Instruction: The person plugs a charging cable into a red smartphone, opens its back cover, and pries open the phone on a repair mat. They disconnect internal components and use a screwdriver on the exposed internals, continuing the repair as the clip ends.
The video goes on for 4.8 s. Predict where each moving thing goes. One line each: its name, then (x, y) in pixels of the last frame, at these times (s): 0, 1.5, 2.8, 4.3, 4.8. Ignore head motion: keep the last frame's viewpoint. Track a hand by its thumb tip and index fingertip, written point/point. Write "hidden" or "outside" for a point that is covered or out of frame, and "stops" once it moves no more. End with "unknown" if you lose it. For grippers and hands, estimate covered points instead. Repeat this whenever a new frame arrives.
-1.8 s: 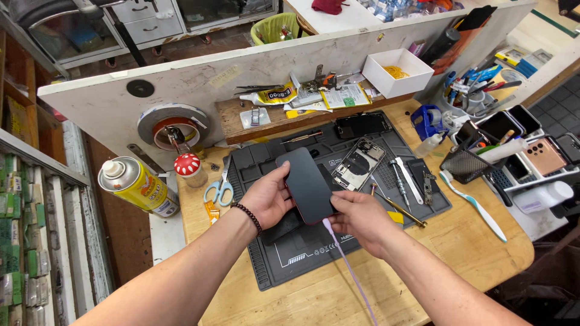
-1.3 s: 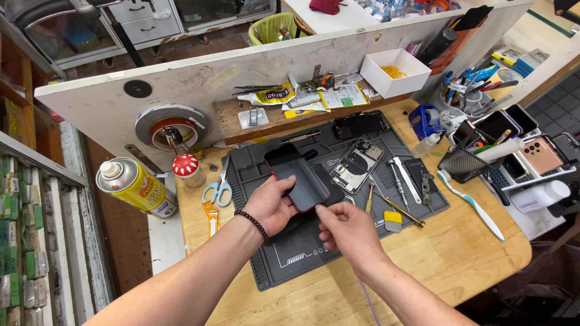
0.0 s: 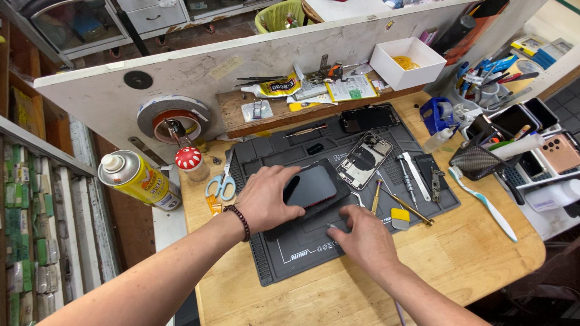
purple charging cable: (399, 310) (375, 257) stops
left hand: (301, 214)/(297, 169) (284, 168)/(284, 168) (295, 196)/(294, 181) (278, 155)/(289, 167) (277, 154)/(288, 162)
right hand: (334, 230)/(344, 215) (337, 191)/(337, 181) (337, 186)/(337, 185) (327, 178)/(325, 161) (327, 179)/(316, 164)

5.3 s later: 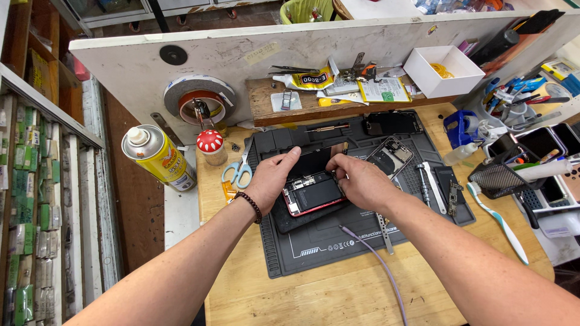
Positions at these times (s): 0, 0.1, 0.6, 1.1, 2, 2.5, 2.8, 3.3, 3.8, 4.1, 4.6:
right hand: (342, 182)/(330, 168) (346, 180)/(337, 165) (343, 172)/(342, 172) (343, 172)/(343, 176) (343, 172)/(345, 174) (341, 177)/(345, 174) (349, 168)/(345, 164) (344, 179)/(334, 168) (342, 175)/(334, 167) (340, 174)/(335, 167) (342, 169)/(342, 166)

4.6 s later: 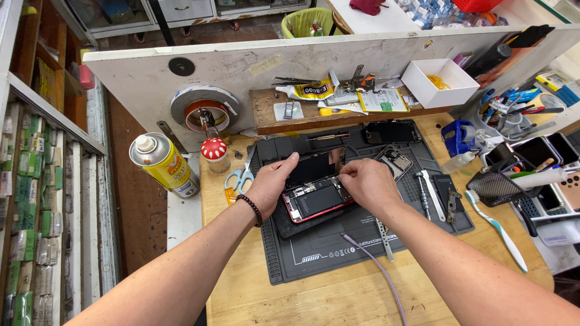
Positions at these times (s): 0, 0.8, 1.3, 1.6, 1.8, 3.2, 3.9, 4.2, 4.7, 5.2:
left hand: (295, 156)/(299, 163) (294, 154)/(301, 162) (296, 176)/(302, 163) stops

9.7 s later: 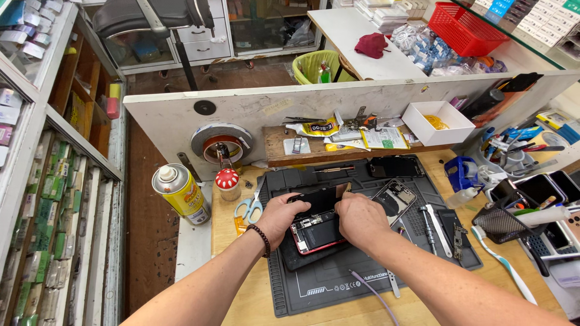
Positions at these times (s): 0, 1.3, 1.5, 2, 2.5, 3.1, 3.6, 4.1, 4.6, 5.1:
red smartphone: (322, 226) (321, 226) (322, 226) (321, 225) (323, 223) (322, 225) (333, 228) (341, 229) (336, 234) (338, 211)
purple charging cable: (378, 295) (378, 295) (378, 295) (378, 295) (378, 295) (378, 295) (378, 295) (378, 295) outside outside
left hand: (309, 205)/(313, 202) (306, 187)/(316, 199) (306, 186)/(316, 198) (312, 189)/(319, 197) (311, 185)/(318, 195) (309, 188)/(317, 199) (323, 246)/(318, 225) (333, 252)/(325, 217) (336, 245)/(324, 222) (328, 204)/(336, 205)
right hand: (348, 215)/(343, 216) (323, 227)/(343, 218) (322, 226)/(343, 217) (325, 226)/(348, 218) (325, 224)/(345, 217) (328, 216)/(342, 217) (382, 242)/(388, 243) (394, 280)/(396, 281) (373, 293)/(379, 296) (391, 242)/(381, 244)

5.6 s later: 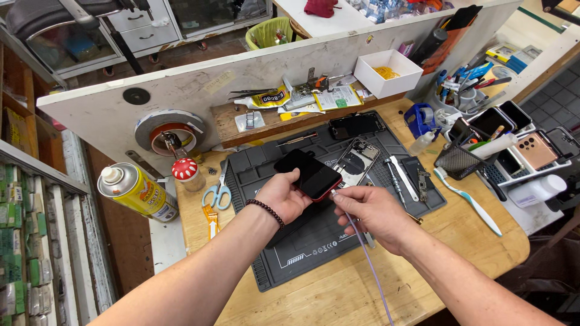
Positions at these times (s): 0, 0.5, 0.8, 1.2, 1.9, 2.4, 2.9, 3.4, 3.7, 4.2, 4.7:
red smartphone: (308, 174) (308, 170) (312, 168) (313, 175) (316, 178) (311, 187) (318, 197) (330, 185) (318, 182) (311, 188) (316, 185)
purple charging cable: (369, 258) (377, 253) (400, 260) (397, 268) (404, 280) outside outside (411, 314) (376, 286) (346, 266) (350, 253)
left hand: (296, 169)/(306, 168) (297, 166)/(307, 165) (302, 164)/(312, 163) (301, 168)/(313, 168) (303, 170)/(318, 172) (298, 177)/(314, 184) (307, 185)/(322, 192) (300, 161)/(337, 175) (292, 160)/(316, 172) (317, 173)/(313, 173) (302, 172)/(304, 172)
right hand: (336, 198)/(330, 200) (338, 195)/(335, 183) (348, 188)/(343, 170) (350, 198)/(344, 179) (346, 206)/(348, 182) (334, 220)/(338, 189) (335, 231)/(344, 205) (358, 184)/(342, 182) (336, 195)/(332, 184) (317, 190)/(310, 187) (322, 182)/(312, 182)

